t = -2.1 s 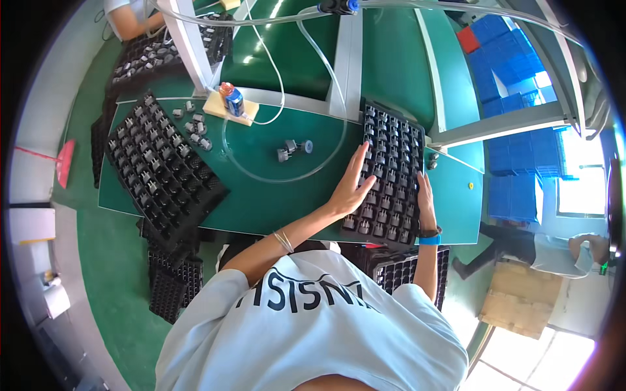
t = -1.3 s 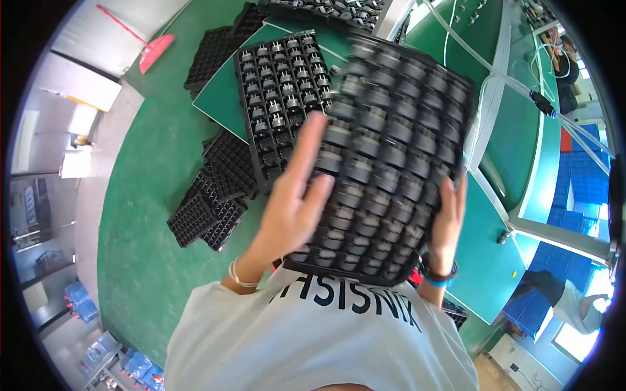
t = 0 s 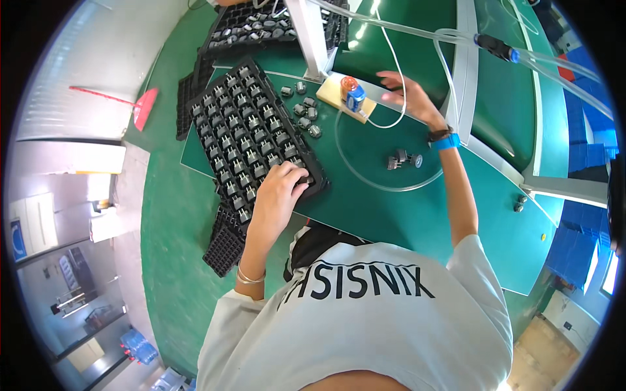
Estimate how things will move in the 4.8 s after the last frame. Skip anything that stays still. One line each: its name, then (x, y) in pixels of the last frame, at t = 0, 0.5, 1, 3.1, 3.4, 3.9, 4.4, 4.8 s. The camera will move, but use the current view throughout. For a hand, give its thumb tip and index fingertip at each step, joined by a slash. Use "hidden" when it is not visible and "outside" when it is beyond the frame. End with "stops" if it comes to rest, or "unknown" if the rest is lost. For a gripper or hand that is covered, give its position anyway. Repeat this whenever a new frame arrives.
blue and orange pneumatic tool: (352, 95) (352, 92) (352, 92) (364, 91) (360, 89) (357, 89) (416, 35) (361, 105)
small gray plug: (304, 180) (299, 181) (298, 177) hidden hidden hidden hidden (411, 4)
small gray plug: hidden hidden hidden (287, 190) (289, 189) (283, 179) (288, 175) (326, 163)
left hand: (305, 186)/(303, 176) (290, 183)/(293, 175) (291, 183)/(293, 168) (287, 196)/(284, 188) (290, 195)/(288, 188) (280, 190)/(274, 181) (280, 175)/(284, 166) (327, 171)/(317, 156)
right hand: (382, 98)/(381, 77) (345, 101)/(347, 82) (339, 107)/(348, 81) (357, 95)/(359, 78) (350, 99)/(358, 78) (344, 99)/(352, 79) (404, 30)/(415, 27) (363, 88)/(348, 93)

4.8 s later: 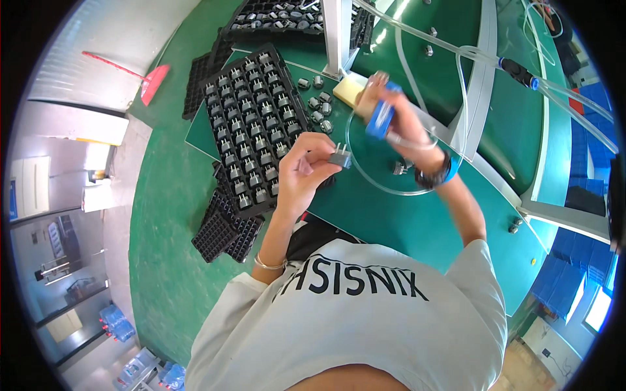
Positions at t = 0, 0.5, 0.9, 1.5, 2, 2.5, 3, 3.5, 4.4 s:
blue and orange pneumatic tool: (379, 108) (376, 142) (395, 85) (367, 90) (389, 72) (434, 46) (365, 141) (382, 141) (368, 92)
small gray plug: (340, 157) (357, 165) (376, 97) hidden hidden hidden (426, 47) stops
small gray plug: (399, 168) (399, 168) (399, 168) (391, 179) (359, 187) (336, 176) (343, 170) (361, 156) hidden
small gray plug: (409, 162) (409, 162) (409, 162) (409, 162) (409, 162) (409, 162) hidden hidden (360, 169)
left hand: (337, 166)/(329, 150) (354, 172)/(349, 156) (386, 177)/(382, 155) (392, 187)/(396, 172) (349, 187)/(361, 173) (332, 182)/(335, 158) (342, 180)/(337, 159) (362, 165)/(351, 142) (349, 165)/(362, 156)
right hand: (383, 92)/(366, 94) (372, 135)/(356, 135) (381, 91)/(378, 82) (357, 102)/(367, 74) (376, 73)/(381, 65) (422, 43)/(431, 37) (363, 123)/(343, 134) (389, 119)/(368, 122) (357, 105)/(367, 80)

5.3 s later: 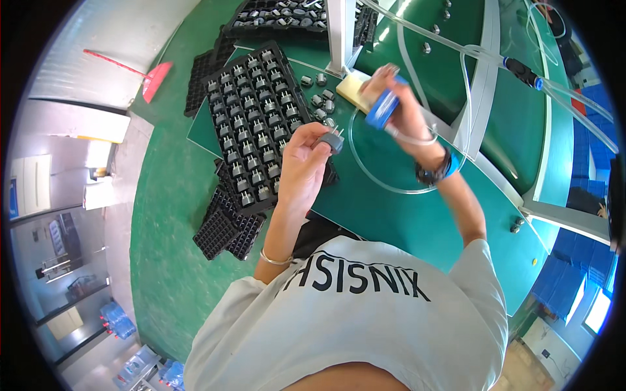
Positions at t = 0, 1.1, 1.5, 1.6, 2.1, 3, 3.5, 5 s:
blue and orange pneumatic tool: (383, 100) (395, 82) (372, 89) (372, 91) (414, 62) (375, 125) (375, 136) (378, 90)
small gray plug: (332, 142) (377, 94) hidden hidden hidden (431, 45) stops
small gray plug: (426, 167) (426, 167) (419, 170) (417, 171) (408, 174) (350, 144) (353, 155) hidden
left hand: (325, 148)/(324, 128) (407, 185)/(408, 165) (426, 180)/(435, 169) (424, 176)/(434, 165) (403, 180)/(408, 165) (347, 145)/(343, 133) (352, 163)/(345, 147) (281, 189)/(276, 179)
right hand: (388, 80)/(372, 84) (382, 87)/(380, 80) (363, 105)/(373, 78) (362, 109)/(372, 78) (399, 62)/(404, 54) (380, 106)/(357, 112) (380, 117)/(354, 128) (359, 104)/(377, 77)

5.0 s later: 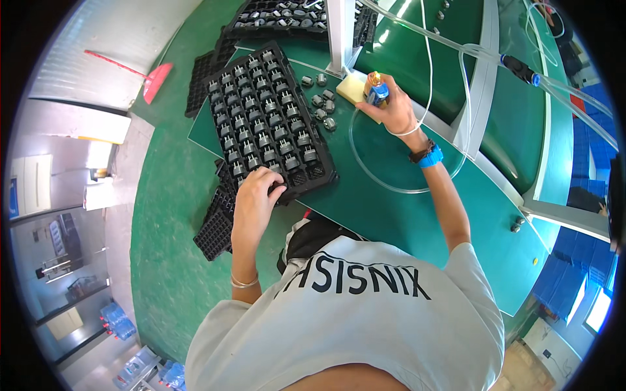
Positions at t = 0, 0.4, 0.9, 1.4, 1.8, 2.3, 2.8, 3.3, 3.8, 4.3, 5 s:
blue and orange pneumatic tool: (378, 90) (382, 85) (445, 45) (355, 130) (353, 140) (386, 104) (379, 91) (382, 82) (437, 47) (360, 135) (387, 92)
small gray plug: (277, 183) (279, 184) (269, 176) (320, 159) (330, 166) (357, 113) hidden hidden hidden (426, 44) (426, 44)
small gray plug: hidden hidden hidden hidden hidden hidden (262, 190) (250, 194) (284, 178) (332, 164) (371, 99)
left hand: (281, 189)/(277, 179) (273, 184)/(274, 178) (262, 171)/(274, 167) (327, 173)/(320, 146) (336, 175)/(321, 143) (291, 176)/(277, 162) (261, 199)/(259, 191) (249, 203)/(248, 191) (284, 183)/(281, 168) (330, 173)/(326, 155) (250, 201)/(246, 192)
right hand: (359, 104)/(376, 77) (369, 87)/(377, 75) (435, 42)/(444, 37) (364, 108)/(337, 110) (354, 125)/(328, 130) (383, 100)/(372, 91) (365, 98)/(377, 78) (367, 86)/(378, 72) (429, 43)/(437, 40) (359, 118)/(341, 115) (373, 98)/(381, 81)

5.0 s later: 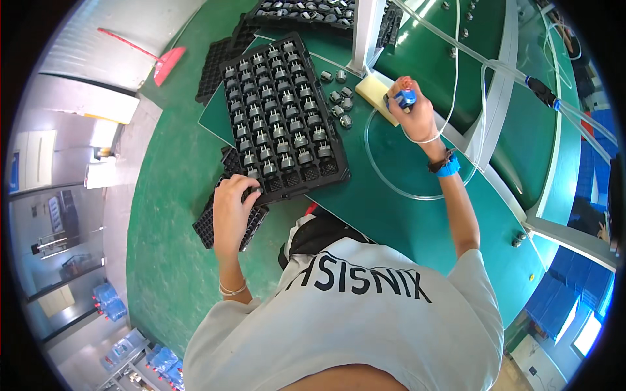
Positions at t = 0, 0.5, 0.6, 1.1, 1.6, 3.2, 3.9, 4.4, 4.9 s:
blue and orange pneumatic tool: (406, 96) (396, 93) (396, 93) (454, 60) (406, 100) (404, 93) (456, 61) (404, 104) (387, 140)
small gray plug: (389, 101) hidden hidden hidden (452, 60) (452, 60) hidden hidden hidden
small gray plug: (253, 190) (252, 184) (252, 183) (308, 173) (354, 142) (391, 101) (422, 75) (449, 53) (449, 53)
small gray plug: (230, 71) (230, 71) (230, 71) (230, 71) (230, 71) (231, 72) (250, 90) (355, 152) (364, 159)
left hand: (258, 192)/(255, 183) (246, 189)/(245, 183) (245, 186)/(246, 178) (296, 177)/(303, 160) (346, 151)/(341, 131) (234, 75)/(231, 67) (236, 89)/(244, 82) (347, 161)/(343, 142) (359, 168)/(357, 150)
right hand: (392, 100)/(400, 84) (380, 106)/(396, 79) (379, 103)/(394, 80) (443, 55)/(454, 53) (415, 77)/(398, 79) (384, 103)/(401, 78) (441, 56)/(450, 53) (412, 83)/(395, 81) (387, 130)/(363, 128)

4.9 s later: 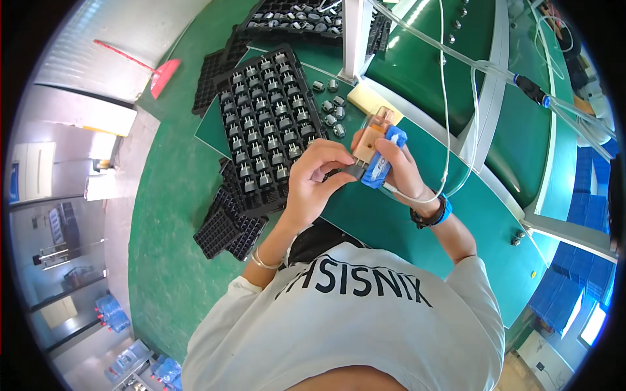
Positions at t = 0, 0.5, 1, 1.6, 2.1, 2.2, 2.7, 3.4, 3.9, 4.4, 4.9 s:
blue and orange pneumatic tool: (379, 149) (391, 105) (391, 97) (386, 99) (388, 100) (391, 100) (383, 103) (409, 86) (434, 60) (385, 130) (405, 110)
small gray plug: (356, 169) hidden hidden hidden hidden hidden hidden hidden hidden (432, 53) (432, 53)
small gray plug: hidden hidden hidden hidden hidden hidden hidden (229, 128) (311, 170) (364, 159) (383, 113)
left hand: (352, 177)/(349, 161) (340, 260)/(347, 262) outside (401, 319)/(408, 306) (309, 137)/(318, 108) (264, 87)/(264, 74) (237, 84)/(236, 77) (220, 125)/(227, 117) (311, 176)/(308, 158) (363, 169)/(358, 149) (311, 120)/(305, 101)
right hand: (378, 139)/(355, 138) (382, 106)/(388, 93) (375, 103)/(384, 92) (375, 101)/(384, 91) (374, 104)/(388, 88) (375, 105)/(389, 89) (368, 110)/(379, 97) (395, 83)/(399, 76) (424, 63)/(437, 58) (390, 112)/(365, 117) (399, 109)/(389, 103)

